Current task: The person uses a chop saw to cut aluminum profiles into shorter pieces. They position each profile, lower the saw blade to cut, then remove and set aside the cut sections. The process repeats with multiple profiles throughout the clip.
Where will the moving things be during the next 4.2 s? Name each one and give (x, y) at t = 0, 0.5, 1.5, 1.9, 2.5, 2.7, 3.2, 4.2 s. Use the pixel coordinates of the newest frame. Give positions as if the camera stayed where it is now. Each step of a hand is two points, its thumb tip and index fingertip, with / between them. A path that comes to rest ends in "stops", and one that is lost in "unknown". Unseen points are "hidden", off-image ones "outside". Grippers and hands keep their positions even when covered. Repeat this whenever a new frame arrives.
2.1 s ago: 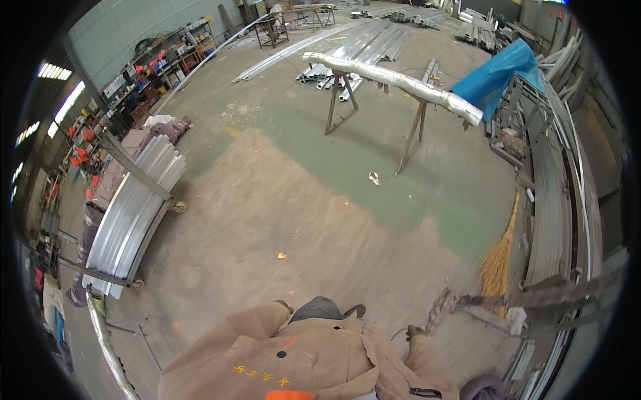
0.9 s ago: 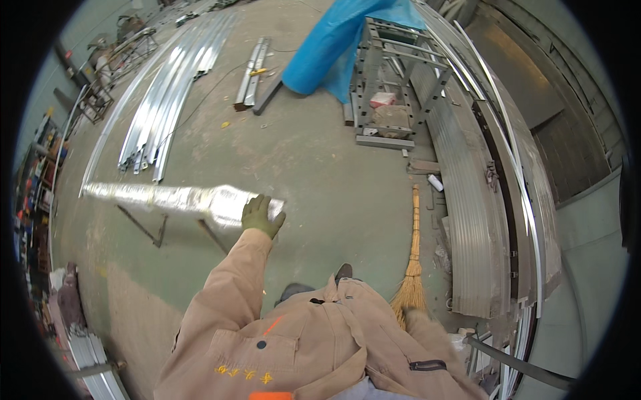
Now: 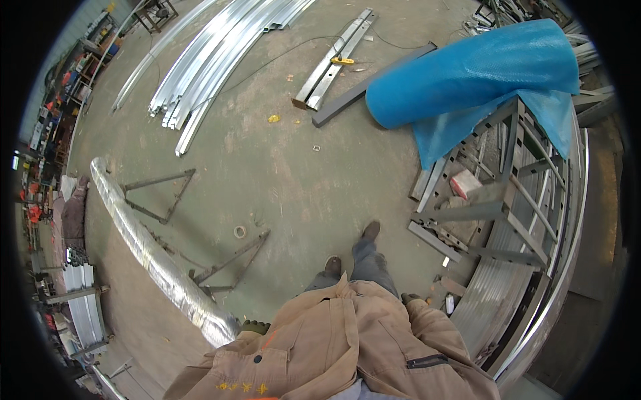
left hand: (268, 334)/(267, 327) (312, 184)/(303, 182) (338, 47)/(330, 52) (362, 8)/(356, 11) outside outside outside outside
right hand: (401, 292)/(403, 297) (413, 148)/(420, 154) (405, 65)/(409, 71) (423, 18)/(425, 26) (431, 10)/(433, 17) (437, 0)/(437, 6) outside/(449, 5) outside

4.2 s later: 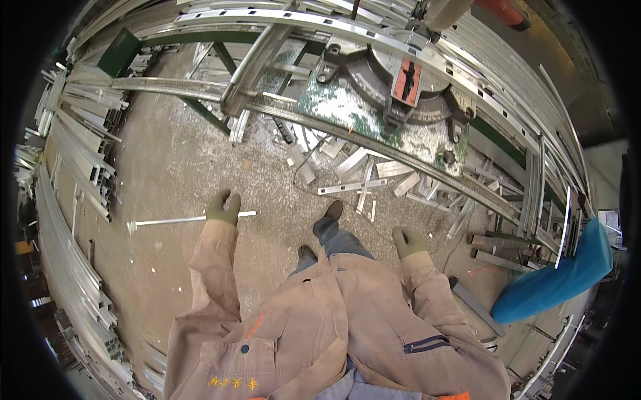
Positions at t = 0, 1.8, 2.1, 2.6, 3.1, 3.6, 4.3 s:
chop saw head with round blade guard: (453, 12) (491, 21) (490, 27) (496, 55) (493, 67) (490, 60) (499, 56)
long aluminum profile with square holes: (320, 24) (306, 42) (303, 40) (305, 40) (307, 38) (304, 33) (309, 34)
left hand: (237, 197)/(229, 194) (361, 48)/(346, 28) (359, 47)/(345, 28) (360, 49)/(348, 29) (360, 48)/(350, 27) (364, 34)/(357, 15) (413, 42)/(409, 38)
right hand: (396, 231)/(398, 230) outside outside (531, 25)/(537, 12) (520, 51)/(531, 37) (521, 36)/(528, 20) (540, 22)/(543, 7)

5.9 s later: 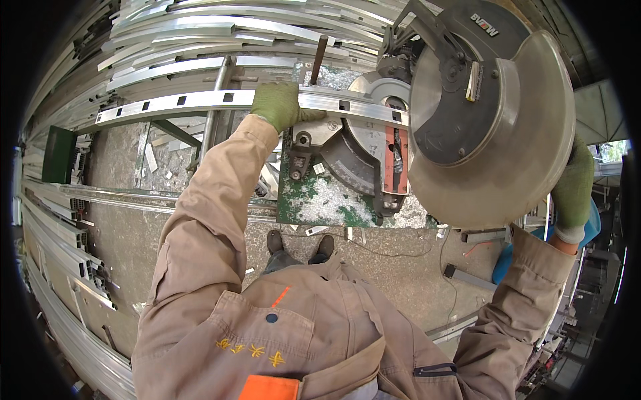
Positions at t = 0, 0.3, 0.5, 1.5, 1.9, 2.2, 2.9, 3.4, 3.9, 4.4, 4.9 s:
chop saw head with round blade guard: (487, 118) (486, 121) (484, 125) (482, 129) (481, 131) (480, 131) (482, 131) (480, 131) stops
right hand: (543, 146)/(551, 123) (542, 149)/(551, 128) (541, 152)/(548, 131) (525, 166)/(539, 137) (521, 171)/(537, 145) (520, 172)/(536, 147) (522, 170)/(537, 145) (522, 169)/(535, 147) (520, 170)/(534, 147) (518, 172)/(534, 152) (516, 176)/(529, 158)

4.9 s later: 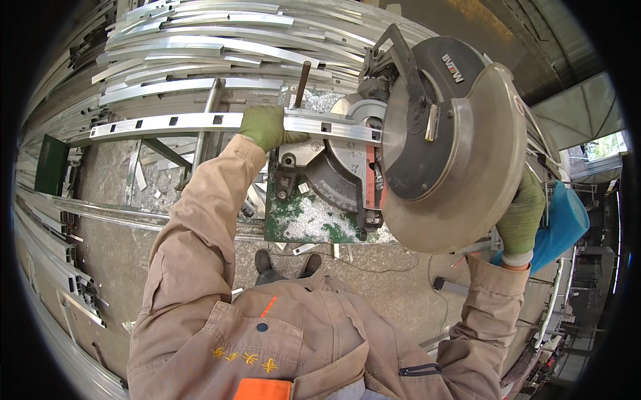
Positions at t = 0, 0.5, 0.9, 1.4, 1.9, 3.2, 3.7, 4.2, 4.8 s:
chop saw head with round blade guard: (452, 148) (450, 150) (447, 155) (444, 161) (441, 163) hidden hidden (427, 105) (427, 105)
long aluminum profile with square holes: (237, 121) (238, 121) (239, 121) (238, 120) (236, 120) (242, 121) (240, 123) (230, 118) (193, 176)
left hand: (309, 140)/(278, 120) (307, 141)/(275, 121) (310, 141)/(278, 121) (309, 140)/(282, 120) (308, 139)/(281, 121) (300, 139)/(267, 116) (285, 135)/(263, 95) (246, 126)/(253, 100) (241, 193)/(275, 184)
right hand: (491, 183)/(503, 165) (488, 186)/(499, 172) (480, 194)/(493, 181) (473, 199)/(488, 186) (468, 205)/(481, 190) unknown

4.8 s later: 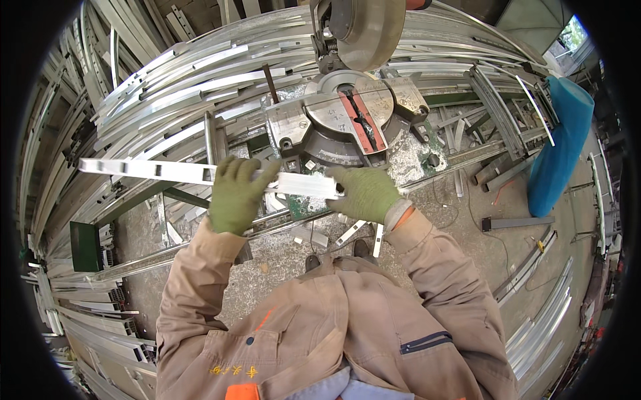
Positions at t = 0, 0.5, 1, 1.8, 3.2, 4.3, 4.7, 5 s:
long aluminum profile with square holes: (208, 175) (163, 207) (407, 205) (369, 266) (372, 283) (421, 306) (437, 304) (437, 305)
left hand: (252, 179)/(275, 158) (205, 205)/(162, 166) (284, 253)/(294, 221) (267, 277)/(265, 261) (359, 295)/(361, 277) (338, 324)/(325, 310) (374, 327)/(370, 311) (369, 314)/(368, 297)
right hand: (331, 202)/(330, 173) (246, 244)/(267, 201) (346, 258)/(350, 233) (357, 267)/(347, 268) (430, 292)/(422, 285) (445, 303)/(436, 299) (404, 304)/(400, 302) (422, 301)/(418, 297)

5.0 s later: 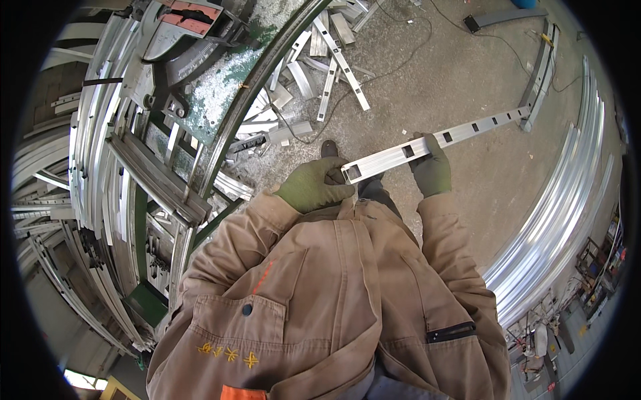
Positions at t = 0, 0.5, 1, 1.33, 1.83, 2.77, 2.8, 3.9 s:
long aluminum profile with square holes: (446, 138) (452, 138) (467, 147) (481, 141) (495, 143) (498, 136) (498, 131) (465, 164)
left hand: (350, 193)/(345, 170) (346, 182)/(344, 157) (353, 187)/(348, 159) (363, 189)/(353, 162) (305, 172)/(305, 166) (346, 196)/(333, 167) (354, 195)/(339, 167) (370, 104)/(349, 107)
right hand: (427, 139)/(420, 136) (438, 135)/(429, 127) (445, 140)/(436, 131) (437, 139)/(428, 131) (486, 128)/(477, 128) (498, 129)/(489, 113) (492, 127)/(482, 112) (433, 180)/(432, 180)

